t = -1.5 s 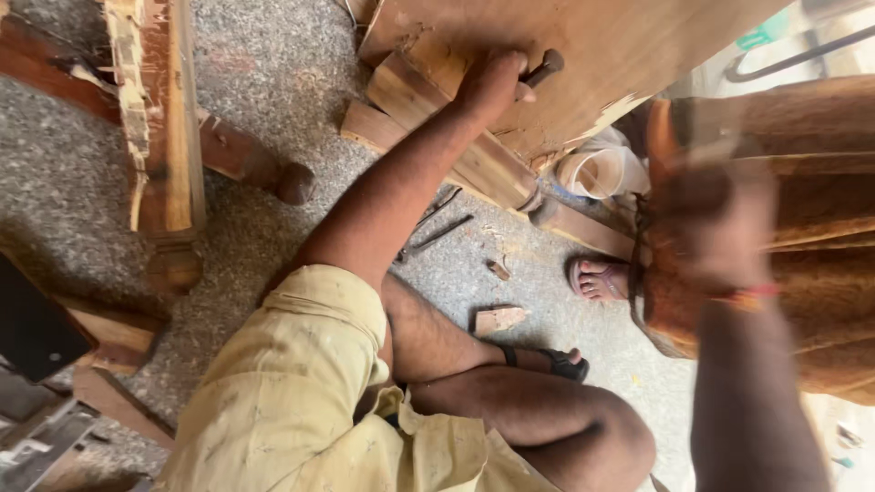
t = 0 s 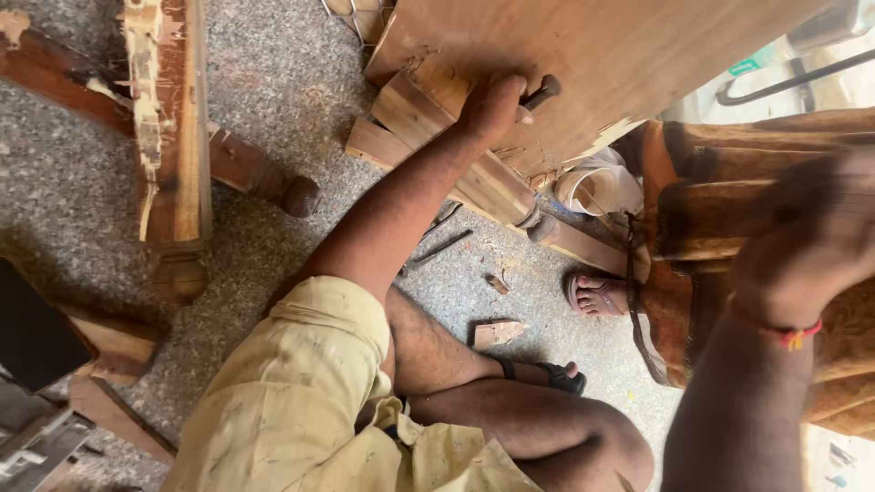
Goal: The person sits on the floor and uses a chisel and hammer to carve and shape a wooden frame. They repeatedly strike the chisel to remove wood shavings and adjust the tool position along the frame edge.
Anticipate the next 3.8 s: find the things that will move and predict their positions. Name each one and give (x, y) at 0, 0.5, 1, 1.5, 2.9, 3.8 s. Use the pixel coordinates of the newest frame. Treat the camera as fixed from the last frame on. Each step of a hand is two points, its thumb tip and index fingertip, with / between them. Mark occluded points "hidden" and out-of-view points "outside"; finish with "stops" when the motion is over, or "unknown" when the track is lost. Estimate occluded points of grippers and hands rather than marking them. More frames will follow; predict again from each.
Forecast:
wooden-handled hammer: (820, 184) (825, 200) (825, 197) (803, 231) (821, 231) (469, 293)
left hand: (533, 105)/(525, 99) (528, 113)/(519, 102) (525, 111)/(516, 107) (527, 102)/(523, 103) (522, 113)/(521, 100) (564, 82)/(549, 101)
right hand: (770, 192)/(735, 212) (758, 214)/(761, 199) (758, 187)/(748, 178) (700, 214)/(708, 199) (779, 207)/(758, 204) (592, 135)/(640, 81)

